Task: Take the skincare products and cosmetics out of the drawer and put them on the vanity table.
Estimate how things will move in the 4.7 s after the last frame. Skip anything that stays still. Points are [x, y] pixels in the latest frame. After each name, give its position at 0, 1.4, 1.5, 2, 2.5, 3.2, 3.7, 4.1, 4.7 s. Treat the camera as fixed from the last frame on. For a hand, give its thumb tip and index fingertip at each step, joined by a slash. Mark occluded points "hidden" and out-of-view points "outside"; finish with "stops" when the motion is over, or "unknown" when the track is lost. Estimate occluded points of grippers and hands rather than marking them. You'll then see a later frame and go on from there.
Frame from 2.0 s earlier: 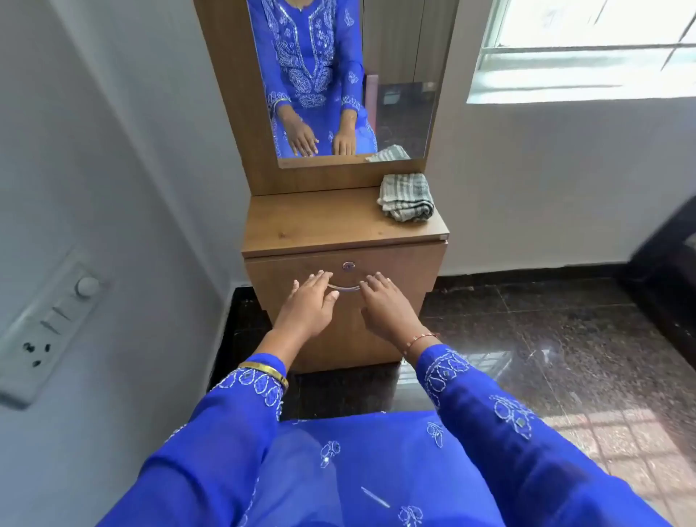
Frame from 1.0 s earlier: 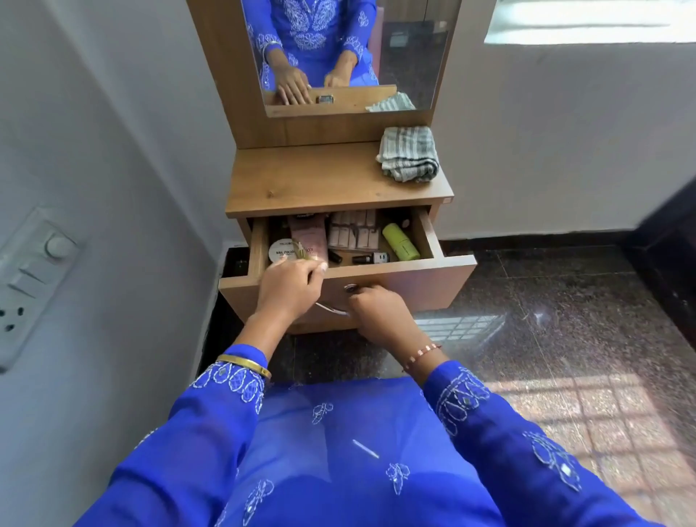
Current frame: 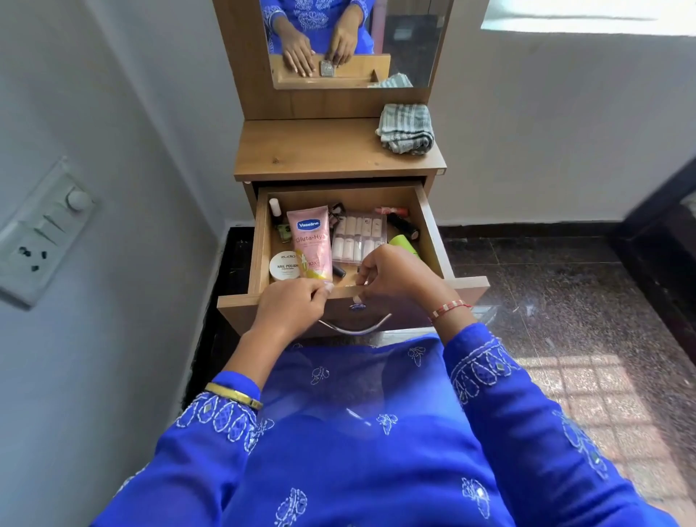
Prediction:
pink Vaseline lotion tube: [312, 242] [313, 243] [313, 239] [310, 234] [305, 237] [305, 236] [304, 237] [305, 232] [299, 169]
clear box of artificial nails: [359, 237] [359, 237] [359, 237] [359, 237] [355, 239] [350, 238] [348, 237] [358, 229] [353, 159]
left hand: [329, 280]/[326, 282] [305, 243]/[294, 235] [305, 239]/[294, 231] [308, 231]/[307, 233] [304, 231]/[304, 237] [304, 230]/[304, 236] [303, 231]/[302, 238] [303, 227]/[301, 233] [293, 153]/[292, 166]
right hand: [357, 297]/[360, 287] [312, 257]/[324, 251] [313, 254]/[326, 243] [333, 225]/[341, 235] [343, 247]/[384, 241] [344, 249]/[379, 241] [344, 245]/[380, 241] [358, 227]/[374, 222] [361, 155]/[372, 157]

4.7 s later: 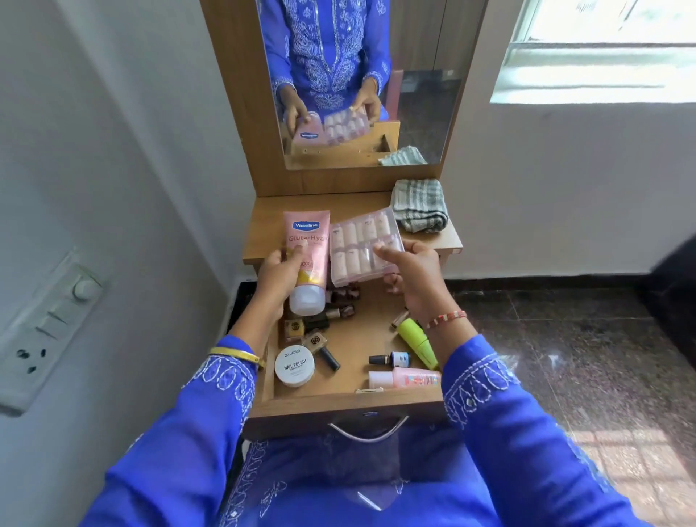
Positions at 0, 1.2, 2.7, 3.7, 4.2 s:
pink Vaseline lotion tube: [308, 259] [314, 231] [302, 217] stops
clear box of artificial nails: [364, 247] [356, 226] [352, 208] stops
round nail polish bottle with dark cap: [340, 312] [340, 312] [340, 312] [336, 312] [324, 308]
left hand: [302, 243]/[302, 251] [312, 240]/[298, 217] [291, 253]/[306, 253] [336, 325]/[335, 301] [331, 314]/[321, 301]
right hand: [373, 247]/[384, 245] [366, 249]/[362, 236] [363, 297]/[358, 294] [341, 309]/[347, 303] [358, 322]/[347, 302]

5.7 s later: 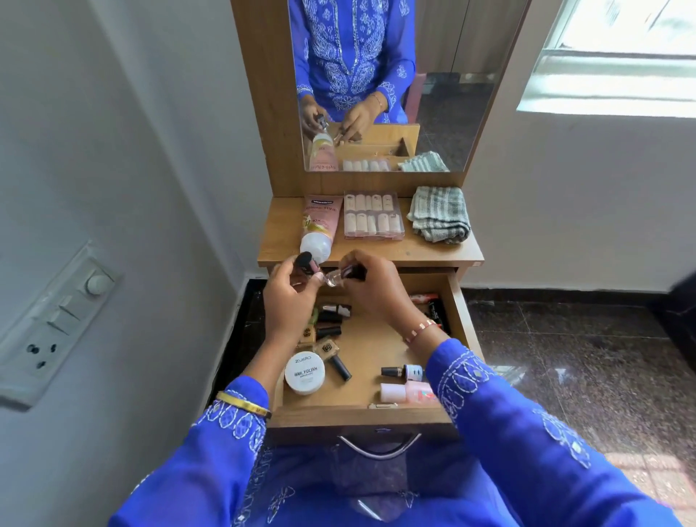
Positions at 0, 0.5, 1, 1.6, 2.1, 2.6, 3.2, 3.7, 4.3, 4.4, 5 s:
round nail polish bottle with dark cap: [308, 267] [347, 221] [392, 236] [403, 233] stops
round pinkish nail polish bottle with dark cap: [344, 275] [381, 225] [416, 230] stops
nail polish bottle with white-banded black cap: [335, 310] [335, 310] [335, 310] [335, 310] [335, 310] [332, 309] [324, 308] [297, 302] [300, 302] [302, 296] [274, 203]
green nail polish bottle with black cap: [323, 317] [323, 317] [323, 317] [323, 317] [323, 317] [323, 317] [321, 320] [320, 321] [328, 310] [330, 303] [311, 209]
left hand: [320, 273]/[308, 258] [357, 226]/[345, 208] [398, 247]/[391, 230] [399, 240]/[389, 216] [331, 293]/[339, 281] [305, 310]/[312, 300] [323, 315]/[322, 294] [306, 304]/[298, 296] [310, 302]/[301, 295] [313, 299]/[305, 291] [282, 208]/[277, 203]
right hand: [343, 279]/[339, 265] [376, 225]/[385, 213] [416, 233]/[416, 216] [420, 236]/[425, 211] [375, 310]/[372, 303] [350, 315]/[349, 310] [327, 300]/[329, 296] [330, 321]/[334, 322] [338, 304]/[336, 300] [338, 293]/[335, 287] [323, 187]/[326, 192]

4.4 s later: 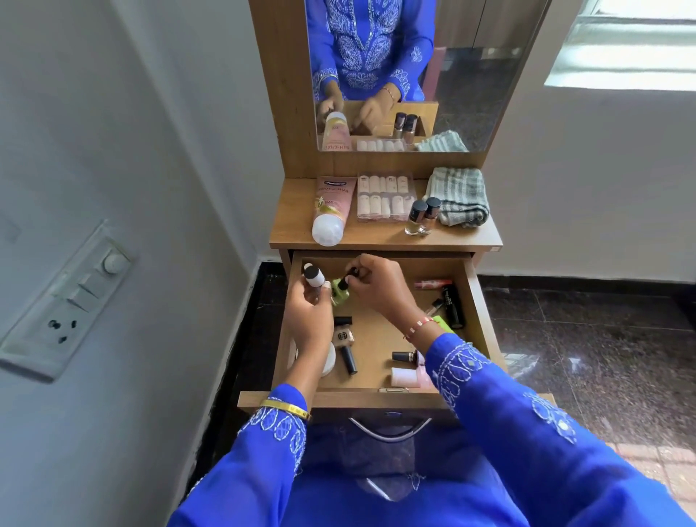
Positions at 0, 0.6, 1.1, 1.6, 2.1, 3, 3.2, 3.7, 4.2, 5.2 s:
nail polish bottle with white-banded black cap: [314, 279] [287, 184] [292, 184] [298, 177] stops
green nail polish bottle with black cap: [343, 287] [324, 190] [311, 175] [310, 170] stops
square amber nail polish bottle with black cap: [340, 322] [340, 322] [340, 322] [340, 322] [340, 322] [340, 322] [334, 322] [336, 306] [323, 298] [313, 282]
square beige nail polish bottle with black cap: [345, 343] [345, 343] [345, 343] [345, 343] [345, 343] [345, 343] [345, 343] [345, 343] [347, 348] [339, 289]
left hand: [325, 282]/[316, 274] [294, 188]/[289, 183] [297, 189]/[291, 182] [300, 182]/[296, 178] [299, 184]/[296, 176] [307, 285]/[315, 277] [316, 295]/[325, 287] [335, 310]/[338, 288] [323, 300]/[321, 285] [308, 273]/[301, 257]
right hand: [350, 277]/[347, 271] [337, 167]/[340, 172] [313, 156]/[317, 154] [315, 153]/[314, 149] [322, 156]/[316, 152] [358, 305]/[348, 302] [353, 323]/[348, 315] [347, 302]/[349, 303] [350, 355]/[359, 343] [341, 280]/[345, 275]

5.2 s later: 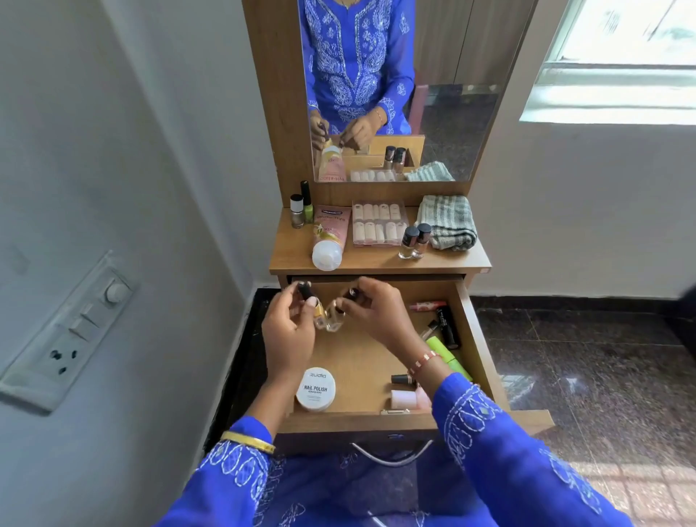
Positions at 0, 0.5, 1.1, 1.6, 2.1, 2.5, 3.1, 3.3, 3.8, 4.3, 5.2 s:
square amber nail polish bottle with black cap: [313, 306] [286, 222] [299, 228] stops
square beige nail polish bottle with black cap: [338, 312] [311, 221] stops
round white nail polish remover jar: [315, 388] [315, 388] [315, 388] [315, 388] [315, 388] [315, 388] [324, 373] [333, 332] [297, 316] [288, 316] [345, 212]
dark nail polish bottle with white cap: [308, 299] [308, 299] [308, 299] [308, 299] [308, 299] [308, 299] [308, 299] [308, 299] [308, 299] [317, 310] [383, 198]
left hand: [309, 298]/[301, 282] [280, 211]/[276, 200] [295, 220]/[293, 208] [296, 222]/[291, 204] [279, 273]/[284, 255] [293, 313]/[302, 300] [300, 320]/[310, 308] [315, 320]/[314, 304] [282, 312]/[277, 299] [270, 315]/[265, 304] [331, 207]/[333, 204]
right hand: [340, 303]/[343, 299] [316, 204]/[318, 201] [312, 207]/[311, 202] [316, 207]/[312, 199] [339, 263]/[333, 259] [311, 378]/[321, 356] [322, 373]/[328, 350] [331, 334]/[342, 323] [329, 321]/[327, 306] [320, 310]/[317, 306] [389, 186]/[388, 182]

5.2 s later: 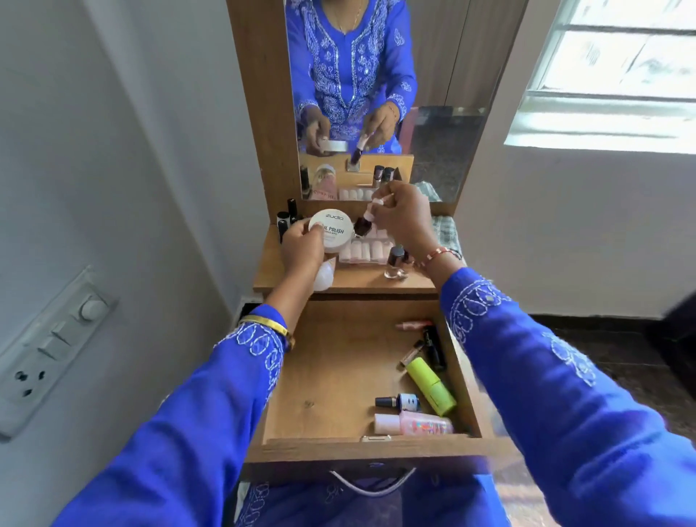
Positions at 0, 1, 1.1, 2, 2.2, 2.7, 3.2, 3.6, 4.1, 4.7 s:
round white nail polish remover jar: [331, 230] [359, 219] stops
dark nail polish bottle with white cap: [368, 218] [387, 211] stops
lime green cosmetic stick: [431, 386] [431, 386] [431, 386] [431, 386] [431, 386] [418, 368] [399, 354] [386, 345] [362, 338] [362, 320]
small black bottle with pale blue label: [399, 402] [399, 402] [399, 402] [399, 402] [399, 402] [399, 402] [399, 402] [399, 402] [389, 401] [383, 361]
left hand: [317, 225]/[319, 222] [357, 225]/[350, 226] [359, 224]/[347, 227] [374, 248]/[387, 241] [371, 310]/[383, 305] [377, 352]/[388, 352] [390, 348]/[389, 337] [390, 351]/[380, 341] [368, 342]/[358, 337] [367, 327]/[352, 313]
right hand: [374, 206]/[373, 202] [398, 198]/[388, 193] [398, 200]/[385, 194] [436, 259]/[431, 259] [426, 323]/[423, 325] [430, 372]/[427, 353] [390, 357]/[407, 332] [412, 344]/[404, 341] [396, 401]/[383, 391] [380, 361]/[383, 346]

